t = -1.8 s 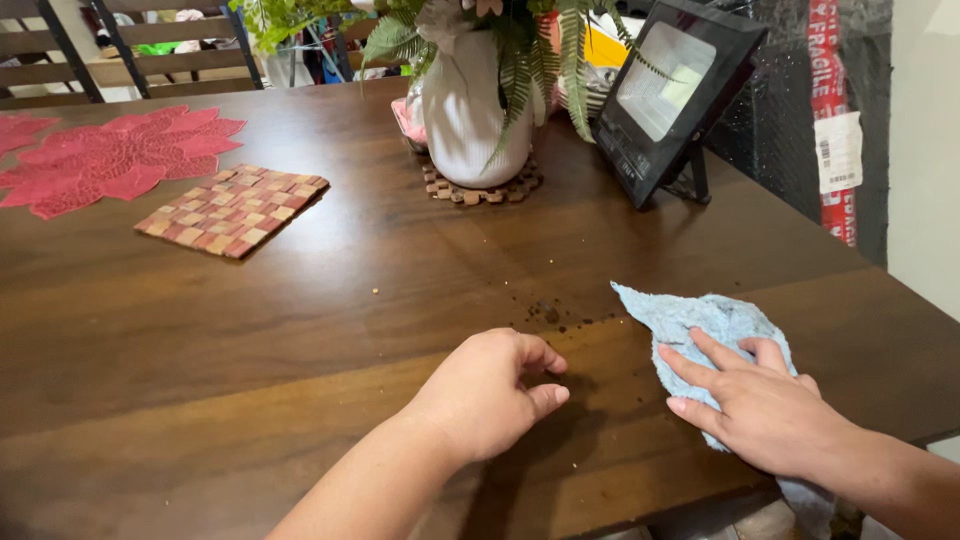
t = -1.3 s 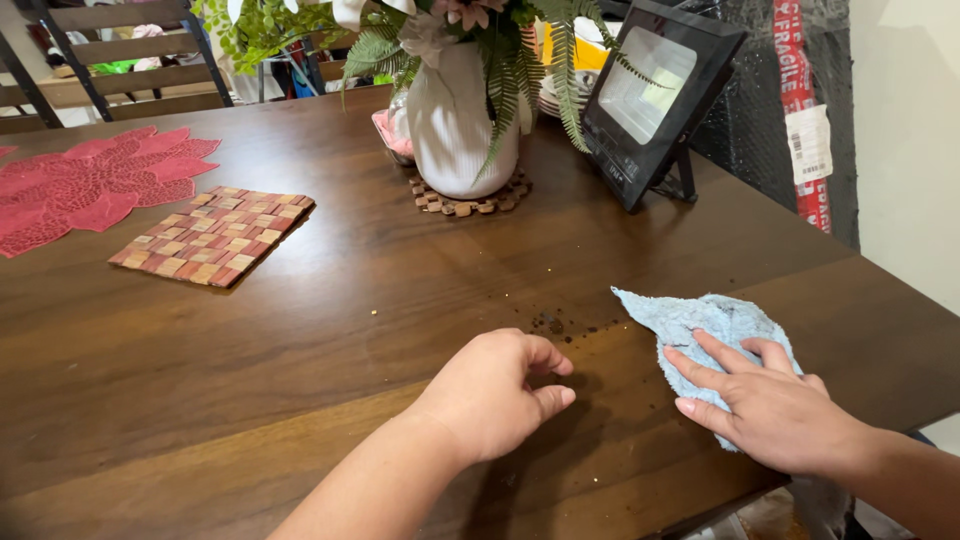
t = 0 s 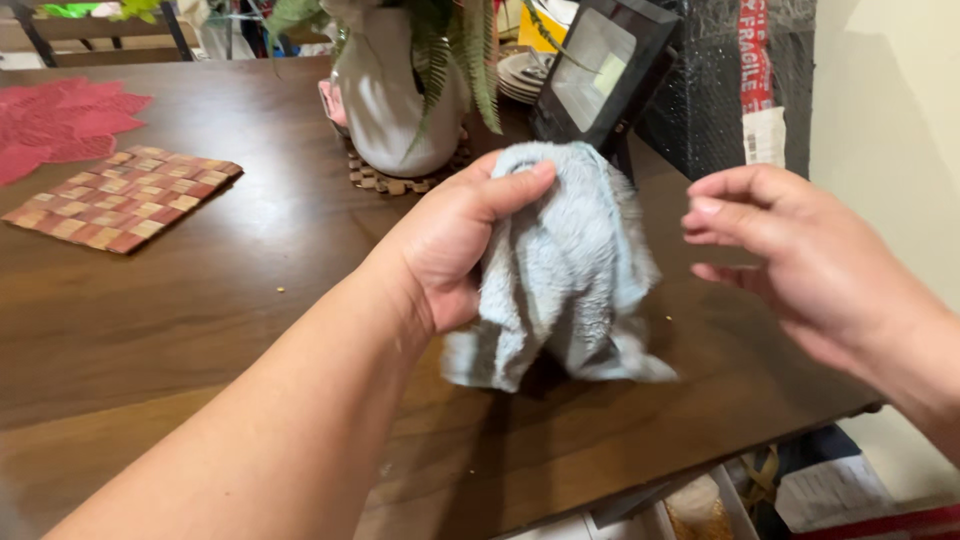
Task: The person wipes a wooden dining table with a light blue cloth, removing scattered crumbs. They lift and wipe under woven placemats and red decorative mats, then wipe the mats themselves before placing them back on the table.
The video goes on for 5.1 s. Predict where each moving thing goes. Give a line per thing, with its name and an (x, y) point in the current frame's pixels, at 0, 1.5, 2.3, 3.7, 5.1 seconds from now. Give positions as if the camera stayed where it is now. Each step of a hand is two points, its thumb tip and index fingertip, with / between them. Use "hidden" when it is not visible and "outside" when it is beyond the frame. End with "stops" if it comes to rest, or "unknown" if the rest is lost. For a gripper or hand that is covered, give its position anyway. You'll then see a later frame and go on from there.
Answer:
light blue cloth: (558, 270) (646, 360) (705, 314) (685, 343) (654, 236)
left hand: (553, 166)/(583, 162) (559, 386)/(571, 381) (570, 407)/(585, 399) (590, 387)/(586, 347) (621, 334)/(598, 292)
right hand: (706, 200)/(691, 199) (630, 416)/(588, 376) (655, 304)/(654, 262) (631, 363)/(634, 302) (607, 211)/(608, 187)

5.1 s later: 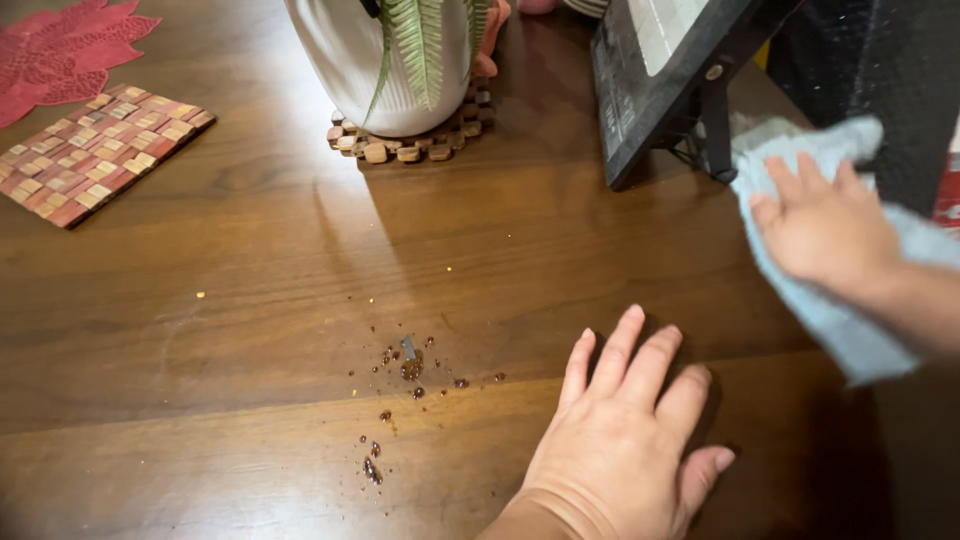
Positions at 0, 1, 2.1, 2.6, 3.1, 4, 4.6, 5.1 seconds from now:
light blue cloth: (833, 247) (745, 358) (551, 375) (510, 344) (365, 441) (351, 495) (378, 334) (422, 441)
left hand: (722, 460)/(699, 373) outside/(405, 459) outside/(149, 486) outside/(175, 459) (181, 537)/(184, 446) (174, 538)/(178, 447) (180, 537)/(180, 441) (178, 531)/(164, 437)
right hand: (758, 197)/(772, 154) (692, 353)/(708, 293) (495, 349)/(514, 300) (458, 322)/(463, 267) (321, 393)/(330, 354) outside/(279, 475) (321, 370)/(328, 306) (419, 358)/(396, 358)

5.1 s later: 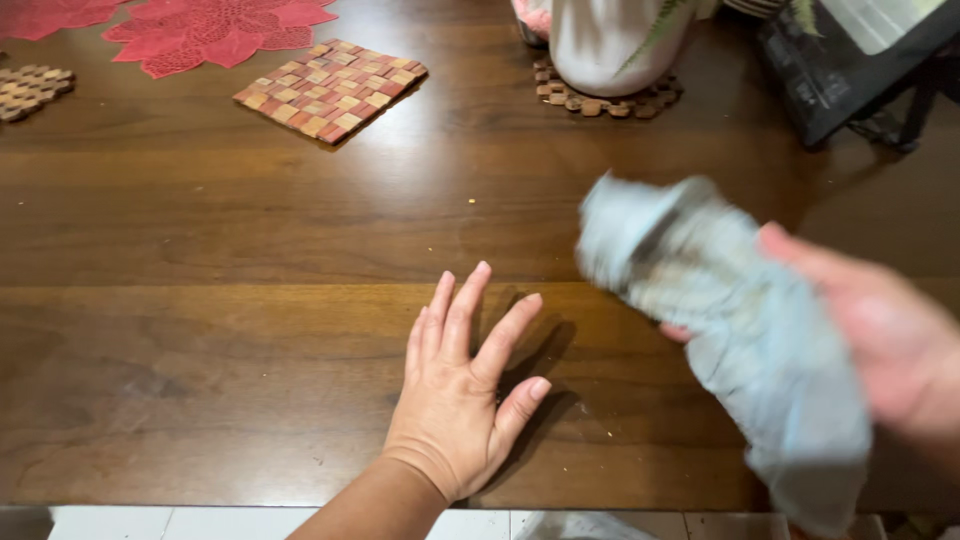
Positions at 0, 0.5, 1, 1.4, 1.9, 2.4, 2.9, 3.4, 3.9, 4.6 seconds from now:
light blue cloth: (735, 322) (741, 340) (657, 325) (593, 314) (840, 290) (654, 381) outside (658, 371) (797, 262) (731, 127)
left hand: (545, 382)/(533, 299) (551, 383)/(539, 302) (551, 390)/(540, 308) (555, 387)/(542, 301) (553, 395)/(544, 311) (538, 393)/(528, 309) (553, 415)/(547, 334) (537, 393)/(523, 317) (687, 293)/(660, 229) (705, 212)/(663, 175)
right hand: (754, 243)/(687, 258) (684, 348)/(668, 263) unknown

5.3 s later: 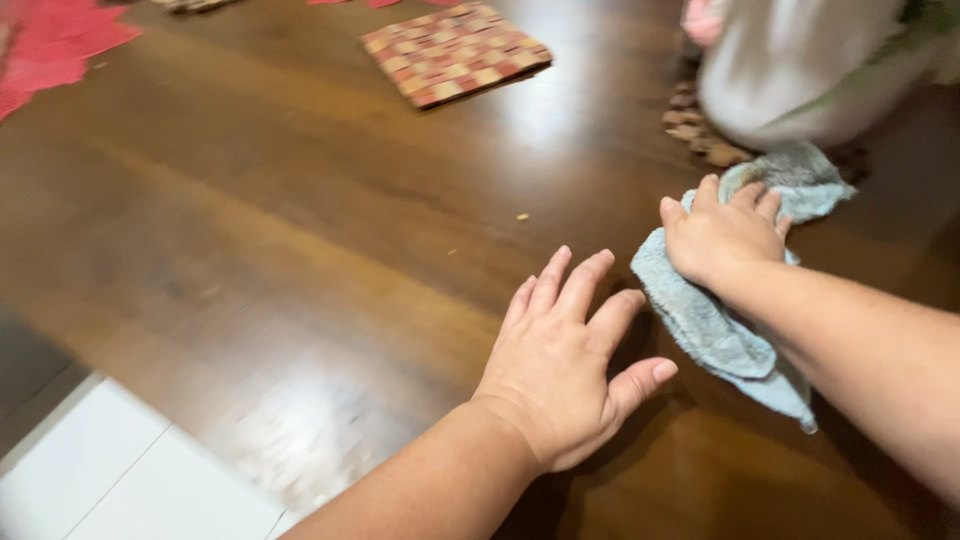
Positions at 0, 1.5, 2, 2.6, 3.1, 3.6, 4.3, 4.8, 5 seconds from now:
light blue cloth: (735, 270) (574, 329) (820, 476) (387, 419) (663, 529) (482, 315) (630, 412) (514, 410) (300, 338)
left hand: (667, 370)/(630, 292) (336, 423)/(343, 338) (309, 446)/(329, 357) (261, 445)/(289, 342) (232, 401)/(262, 315) (261, 345)/(274, 271) (227, 331)/(257, 263) (178, 347)/(219, 274) (145, 345)/(187, 271)
right hand: (660, 203)/(703, 173) (506, 278)/(545, 228) (772, 452)/(803, 390) (334, 386)/(370, 312) (620, 470)/(670, 407) (433, 272)/(462, 225) (714, 343)/(686, 313) (460, 439)/(509, 381) (249, 371)/(291, 308)

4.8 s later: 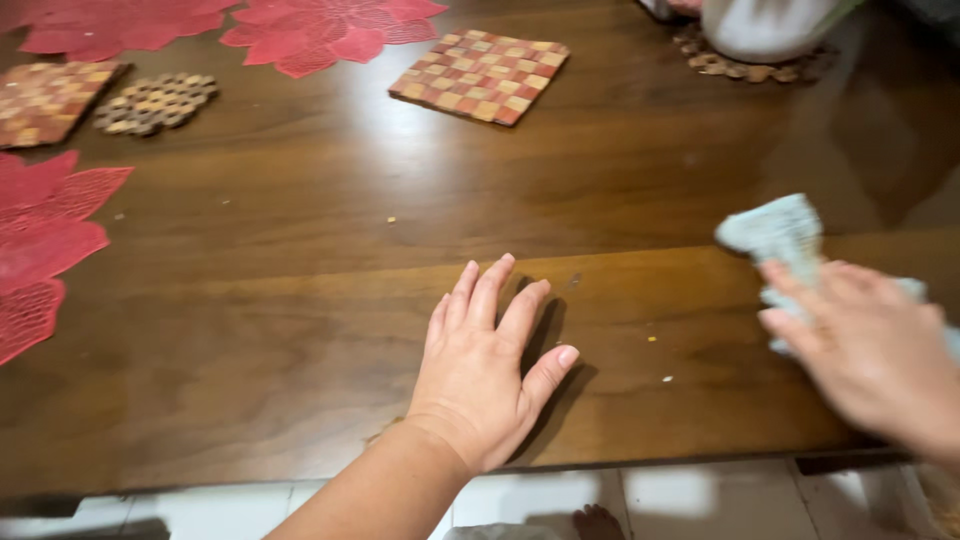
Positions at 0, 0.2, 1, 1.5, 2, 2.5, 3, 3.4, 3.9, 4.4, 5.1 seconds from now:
light blue cloth: (810, 278) (641, 300) (778, 306) (516, 343) (610, 251) (751, 295) (664, 342) outside (704, 169) (783, 196) (648, 88)
left hand: (568, 352)/(538, 283) (545, 363)/(513, 291) (499, 401)/(474, 323) (449, 317)/(423, 269) (543, 199)/(560, 201) (636, 224)/(625, 215) (637, 257)/(619, 240) (669, 249)/(650, 228) (678, 239)/(650, 203) (673, 211)/(629, 170) (629, 153)/(590, 124)
right hand: (774, 325)/(773, 267) (596, 358)/(595, 289) (744, 354)/(765, 302) (525, 292)/(487, 288) (721, 130)/(621, 142) (883, 250)/(875, 219) (625, 413)/(603, 341) outside (675, 180)/(682, 144) (730, 239)/(728, 172) (613, 93)/(623, 59)

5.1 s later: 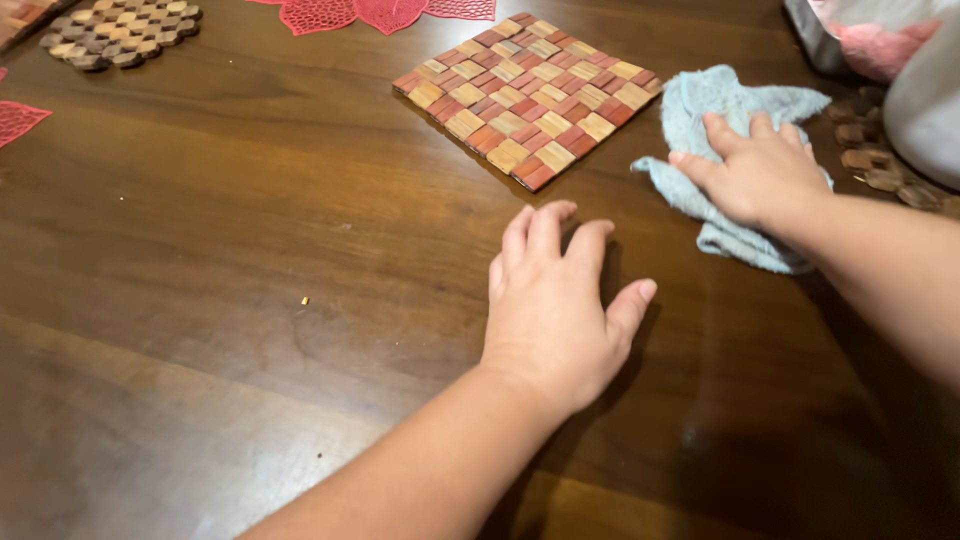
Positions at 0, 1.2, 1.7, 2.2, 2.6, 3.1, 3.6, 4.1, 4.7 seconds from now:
light blue cloth: (735, 165) (880, 466) (451, 482) (742, 509) outside (248, 397) (646, 487) (263, 434) (332, 221)
left hand: (648, 292)/(607, 226) (484, 518)/(467, 415) outside/(265, 518) outside outside/(73, 511) outside outside/(154, 425) (122, 496)/(90, 375) outside
right hand: (682, 160)/(714, 113) (808, 467)/(874, 383) (374, 485)/(439, 386) (678, 505)/(745, 422) outside (230, 329)/(248, 324) (633, 465)/(653, 401) (234, 469)/(236, 381) (307, 238)/(327, 192)

